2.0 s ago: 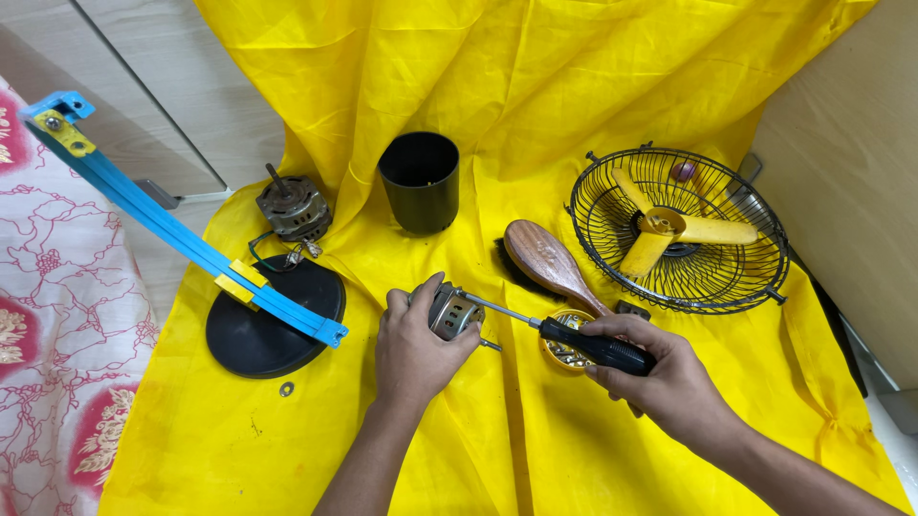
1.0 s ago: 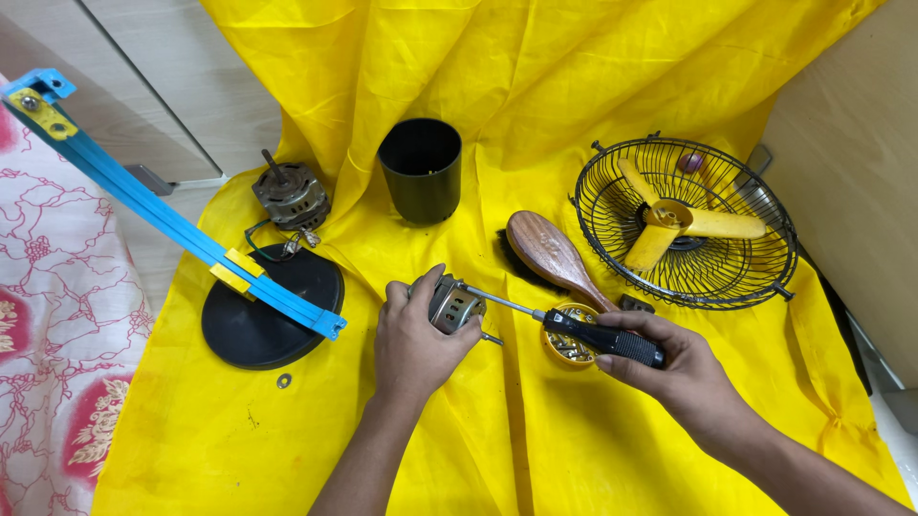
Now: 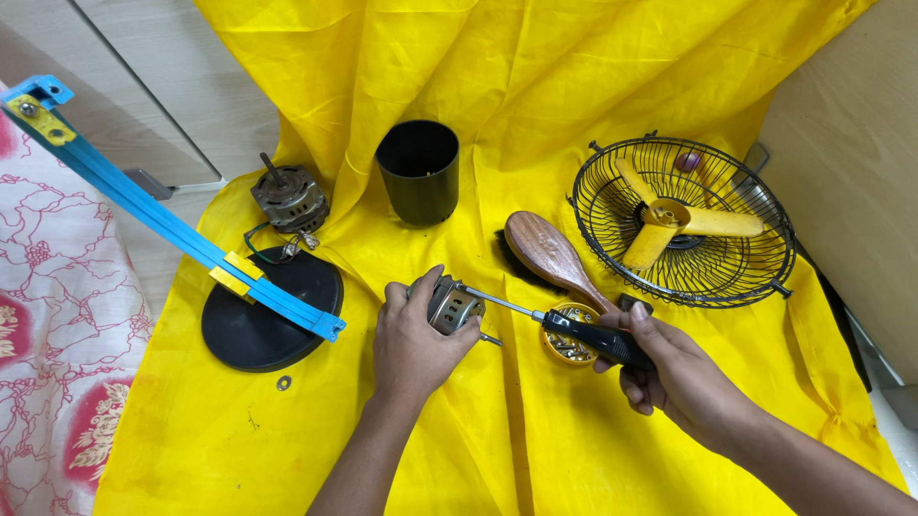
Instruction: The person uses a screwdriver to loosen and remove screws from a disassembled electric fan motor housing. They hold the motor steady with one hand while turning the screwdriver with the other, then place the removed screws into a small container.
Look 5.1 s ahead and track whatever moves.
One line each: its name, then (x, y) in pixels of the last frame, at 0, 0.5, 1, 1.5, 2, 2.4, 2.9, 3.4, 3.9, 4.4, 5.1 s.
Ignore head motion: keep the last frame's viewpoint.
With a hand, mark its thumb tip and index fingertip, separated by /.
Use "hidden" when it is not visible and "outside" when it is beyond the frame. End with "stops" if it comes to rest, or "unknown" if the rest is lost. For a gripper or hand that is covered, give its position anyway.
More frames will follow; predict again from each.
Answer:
left hand: (473, 325)/(435, 269) (474, 327)/(436, 271) (473, 325)/(435, 269) (472, 325)/(435, 270) (473, 327)/(436, 271) (474, 327)/(436, 271) (472, 327)/(434, 270) (472, 326)/(434, 270) (473, 326)/(434, 269) (435, 274)/(431, 276) (428, 280)/(428, 280)
right hand: (632, 314)/(597, 323) (617, 333)/(614, 309) (624, 325)/(615, 309) (624, 320)/(606, 318) (643, 303)/(603, 316) (627, 328)/(617, 308) (617, 334)/(618, 304) (620, 325)/(617, 300) (614, 334)/(604, 309) (612, 334)/(594, 322) (606, 349)/(596, 324)

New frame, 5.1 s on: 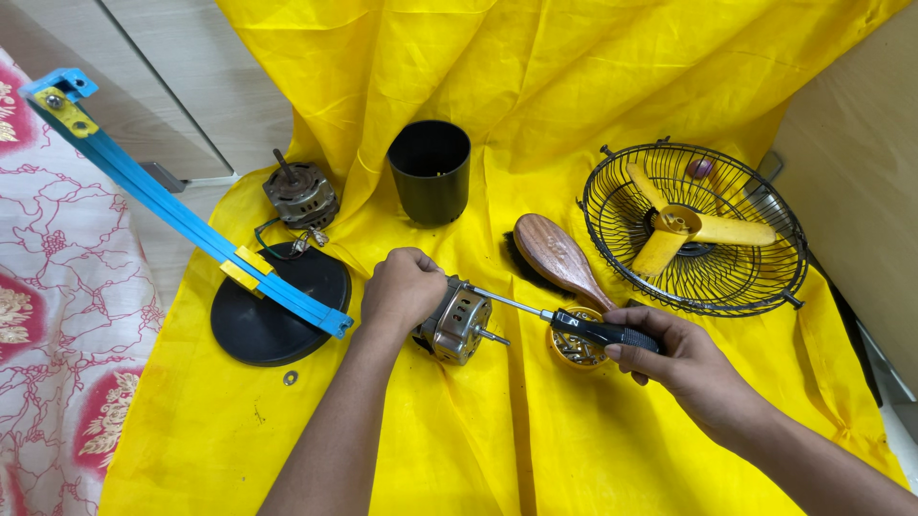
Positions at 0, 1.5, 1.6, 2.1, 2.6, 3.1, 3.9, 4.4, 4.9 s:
black-handled screwdriver: (568, 321) (590, 330) (590, 331) (588, 329) (588, 330) (606, 323) stops
long motor screw: (465, 287) (481, 294) (484, 296) (489, 297) (489, 297) hidden hidden hidden hidden
left hand: (436, 278)/(436, 278) (482, 271)/(472, 274) (487, 278)/(479, 282) (495, 285)/(483, 291) (487, 278)/(479, 283) (495, 293)/(484, 293) stops
right hand: (614, 350)/(603, 325) (649, 346)/(633, 332) (649, 346)/(633, 332) (645, 347)/(631, 333) (649, 346)/(633, 332) (668, 344)/(649, 327) stops

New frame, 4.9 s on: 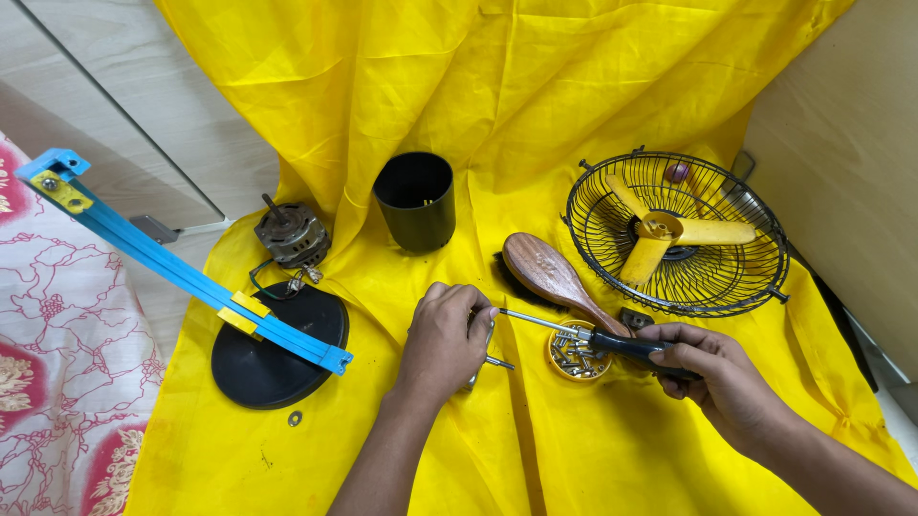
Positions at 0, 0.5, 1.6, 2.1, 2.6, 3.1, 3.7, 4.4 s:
black-handled screwdriver: (600, 340) (599, 339) (608, 340) (614, 341) (616, 339) (612, 337) (647, 318) (648, 334)
left hand: (494, 312)/(485, 317) (493, 313)/(484, 316) (497, 329)/(491, 334) (513, 325)/(501, 328) (517, 315)/(509, 318) (515, 316)/(510, 319) (583, 329)/(578, 317) (620, 389)/(628, 360)
right hand: (660, 354)/(642, 342) (659, 355)/(641, 341) (672, 355)/(650, 341) (679, 356)/(656, 344) (683, 353)/(656, 342) (677, 351)/(651, 344) (645, 360)/(629, 341) (628, 374)/(629, 380)

